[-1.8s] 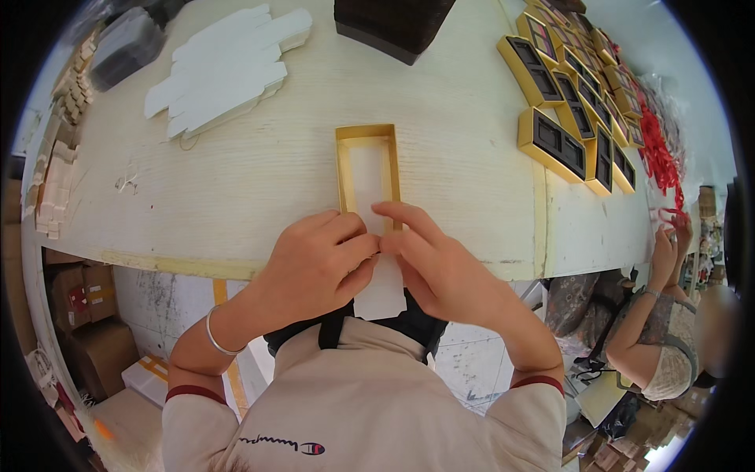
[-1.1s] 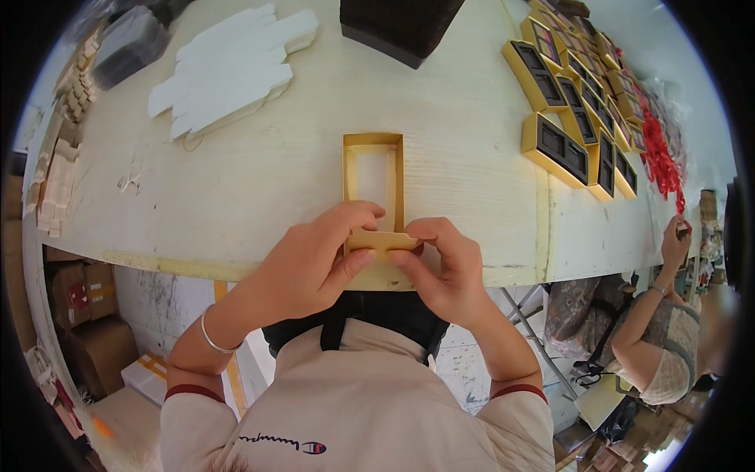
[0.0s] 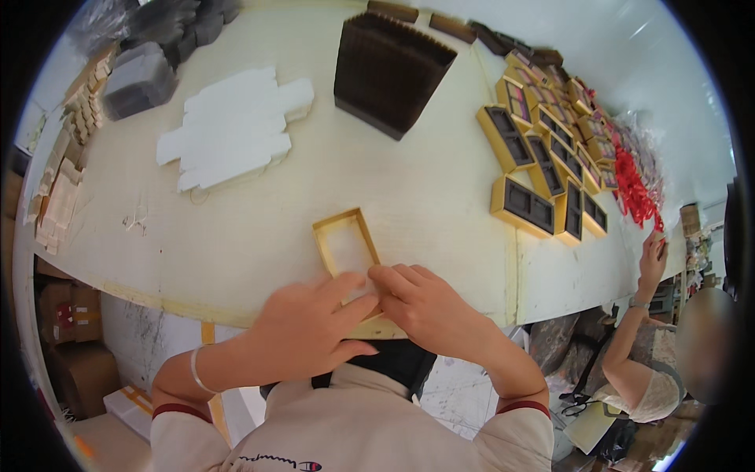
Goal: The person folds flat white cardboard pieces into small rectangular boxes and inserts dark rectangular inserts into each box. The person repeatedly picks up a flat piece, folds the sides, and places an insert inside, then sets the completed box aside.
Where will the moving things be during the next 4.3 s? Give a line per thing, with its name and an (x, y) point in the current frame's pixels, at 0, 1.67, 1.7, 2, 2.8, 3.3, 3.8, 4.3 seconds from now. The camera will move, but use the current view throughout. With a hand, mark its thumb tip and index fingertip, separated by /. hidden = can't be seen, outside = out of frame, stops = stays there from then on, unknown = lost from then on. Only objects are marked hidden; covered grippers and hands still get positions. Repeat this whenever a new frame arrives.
gold cardboard box: (350, 257) (394, 280) (395, 281) (379, 262) (378, 253) (491, 222) (504, 202) (504, 202)
dark plastic insert: hidden (384, 258) (382, 255) (375, 251) (380, 246) (494, 220) (510, 199) (510, 197)
white and gold foldable cardboard box: (234, 125) (234, 125) (234, 125) (234, 125) (234, 125) (234, 125) (225, 104) (368, 274)
left hand: (360, 355)/(372, 307) (362, 288)/(373, 235) (359, 284)/(372, 233) (354, 284)/(376, 240) (348, 304)/(390, 261) (277, 215)/(288, 153) (195, 155)/(206, 135) (348, 348)/(356, 341)
right hand: (390, 314)/(390, 304) (421, 267)/(410, 227) (420, 267)/(410, 228) (416, 264)/(407, 234) (424, 273)/(417, 236) (495, 251)/(515, 227) (517, 229)/(537, 200) (387, 351)/(395, 336)

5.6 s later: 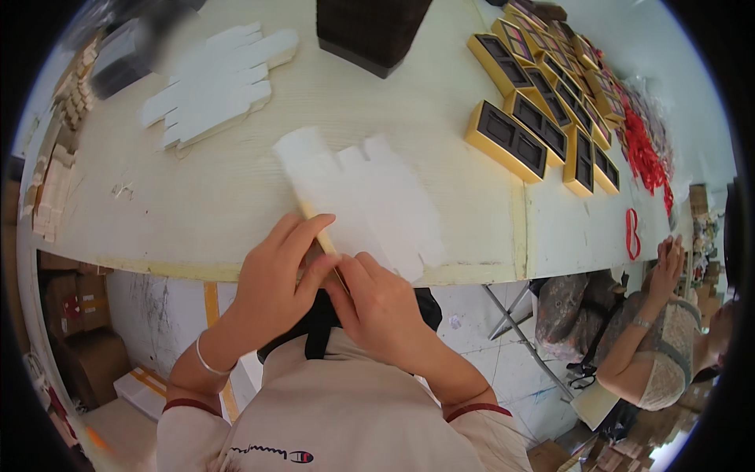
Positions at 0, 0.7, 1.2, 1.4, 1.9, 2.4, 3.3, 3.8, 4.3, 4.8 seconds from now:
white and gold foldable cardboard box: (360, 218) (370, 224) (364, 234) (352, 228) (351, 239) (344, 238) (358, 233) (368, 207) stops
left hand: (329, 257)/(329, 220) (328, 244)/(329, 228) (324, 199)/(345, 199) (324, 200)/(342, 199) (325, 217)/(342, 219) (322, 236)/(334, 224) (306, 301)/(331, 274) (327, 291)/(343, 272) (344, 260)/(345, 250) (363, 256)/(365, 246)
right hand: (333, 289)/(338, 272) (338, 305)/(337, 253) (402, 282)/(385, 255) (391, 260)/(374, 230) (361, 289)/(353, 271) (368, 250)/(368, 242) (371, 301)/(372, 268) (379, 293)/(390, 265) (386, 270)/(391, 254) (389, 254)/(377, 234)

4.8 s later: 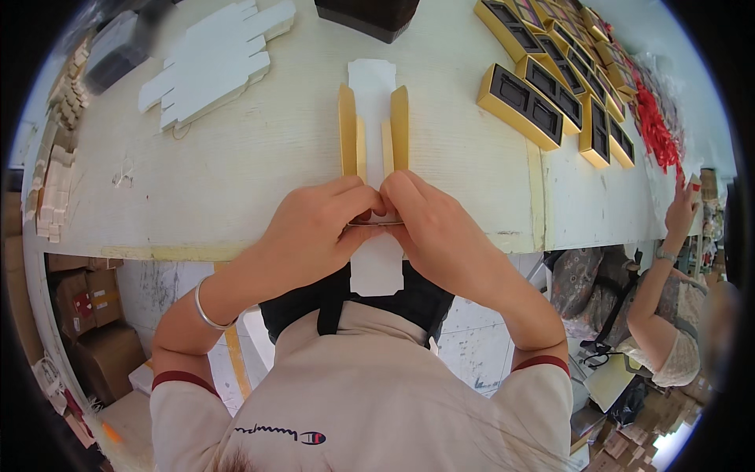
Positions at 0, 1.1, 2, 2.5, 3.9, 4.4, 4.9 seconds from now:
white and gold foldable cardboard box: (375, 171) (373, 163) (392, 174) (384, 150) (363, 158) (367, 186) (366, 168)
left hand: (374, 228)/(376, 217) (375, 242)/(370, 209) (346, 252)/(352, 249) (350, 234)/(382, 200) (358, 214)/(355, 210) (360, 263)/(370, 223) (349, 227)/(352, 216)
right hand: (401, 226)/(388, 204) (396, 236)/(384, 210) (395, 266)/(387, 254) (385, 240)/(388, 223) (414, 236)/(380, 191) (394, 254)/(387, 239) (389, 233)/(388, 213)

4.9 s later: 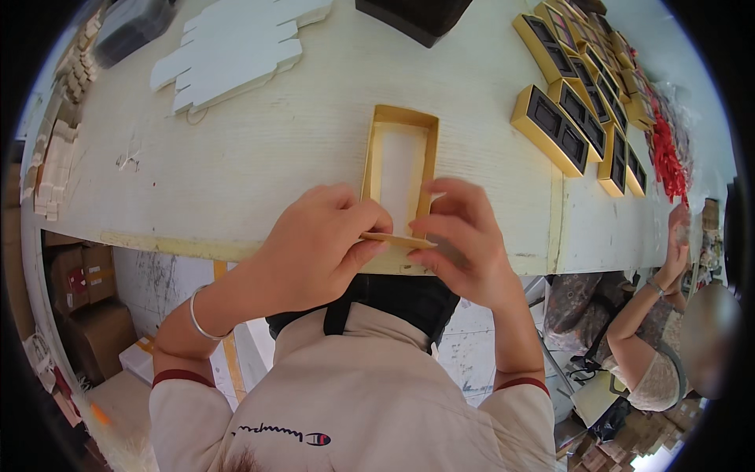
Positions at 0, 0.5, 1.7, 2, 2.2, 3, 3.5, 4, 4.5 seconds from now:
white and gold foldable cardboard box: (398, 177) (390, 185) (386, 177) (386, 178) (394, 180) (366, 185) (368, 173) (363, 172) hidden
dark plastic insert: hidden hidden hidden hidden hidden hidden outside hidden (126, 121)
left hand: (375, 237)/(380, 225) (371, 247)/(370, 211) (366, 250)/(367, 247) (345, 255)/(351, 253) (342, 254)/(350, 242) (358, 218)/(376, 131) (347, 221)/(332, 122) (346, 225)/(310, 113) (329, 219)/(341, 138)
right hand: (413, 245)/(417, 226) (402, 256)/(404, 233) (411, 256)/(407, 246) (412, 259)/(405, 250) (406, 268)/(396, 243) (337, 183)/(366, 95) outside unknown

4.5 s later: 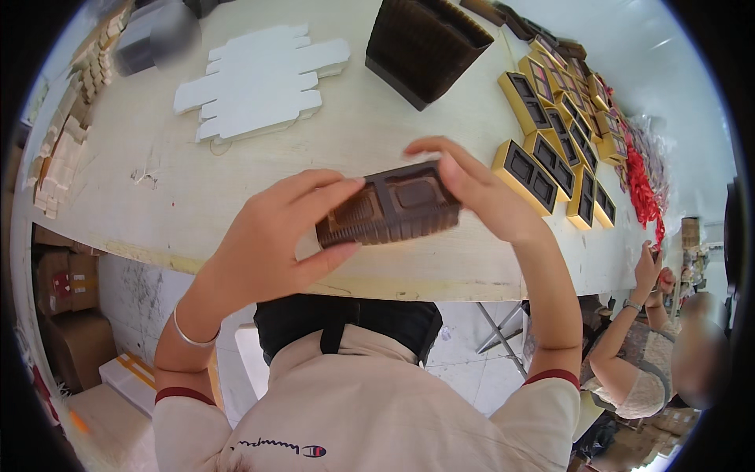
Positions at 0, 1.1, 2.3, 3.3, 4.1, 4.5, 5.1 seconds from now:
white and gold foldable cardboard box: hidden (377, 232) (482, 191) (545, 157) stops
dark plastic insert: (387, 205) (379, 204) (486, 186) (551, 153) stops
white and gold foldable cardboard box: (260, 81) (260, 81) (260, 81) (255, 78) (381, 244) (378, 225) (381, 235)
left hand: (344, 252)/(360, 188) (333, 226)/(383, 193) (336, 295)/(353, 229) (170, 399)/(227, 384) (345, 298)/(354, 273) (338, 279)/(350, 262) (361, 293)/(358, 279)
right hand: (432, 172)/(406, 174) (420, 220)/(395, 202) (480, 228)/(492, 199) (276, 124)/(277, 93) (423, 300)/(427, 290) (412, 272)/(413, 253) (400, 293)/(399, 281)

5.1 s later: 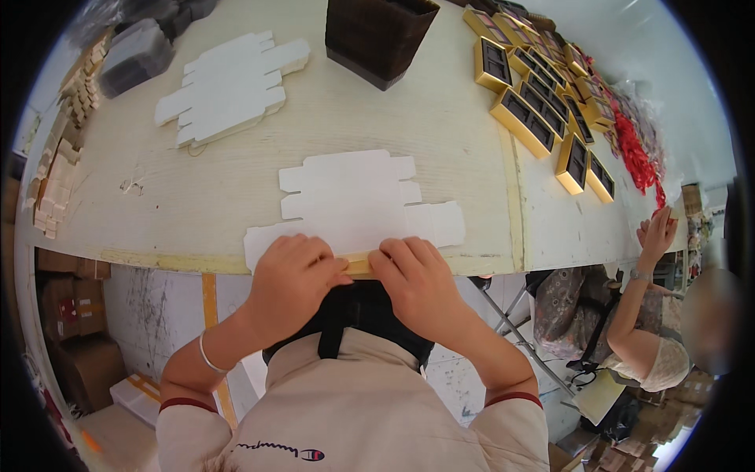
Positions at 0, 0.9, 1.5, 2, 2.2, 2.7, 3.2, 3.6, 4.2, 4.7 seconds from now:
white and gold foldable cardboard box: (354, 215) (371, 244) (368, 232) (376, 232) (391, 226) (408, 231) (401, 222) (395, 222) (381, 214) (381, 201)
left hand: (342, 278)/(336, 264) (346, 219)/(364, 202) (351, 216)/(372, 202) (348, 266)/(339, 243) (365, 264)/(351, 247) (333, 283)/(351, 254) (367, 287)/(364, 271) (388, 285)/(381, 270) (391, 274)/(382, 264) (371, 240)/(377, 233)
right hand: (383, 276)/(380, 262) (404, 298)/(397, 279) (373, 278)/(374, 269) (389, 246)/(405, 240) (420, 229)/(425, 214) (389, 292)/(401, 259) (393, 285)/(395, 279) (397, 273)/(405, 267) (411, 291)/(401, 282) (394, 266)/(406, 239)

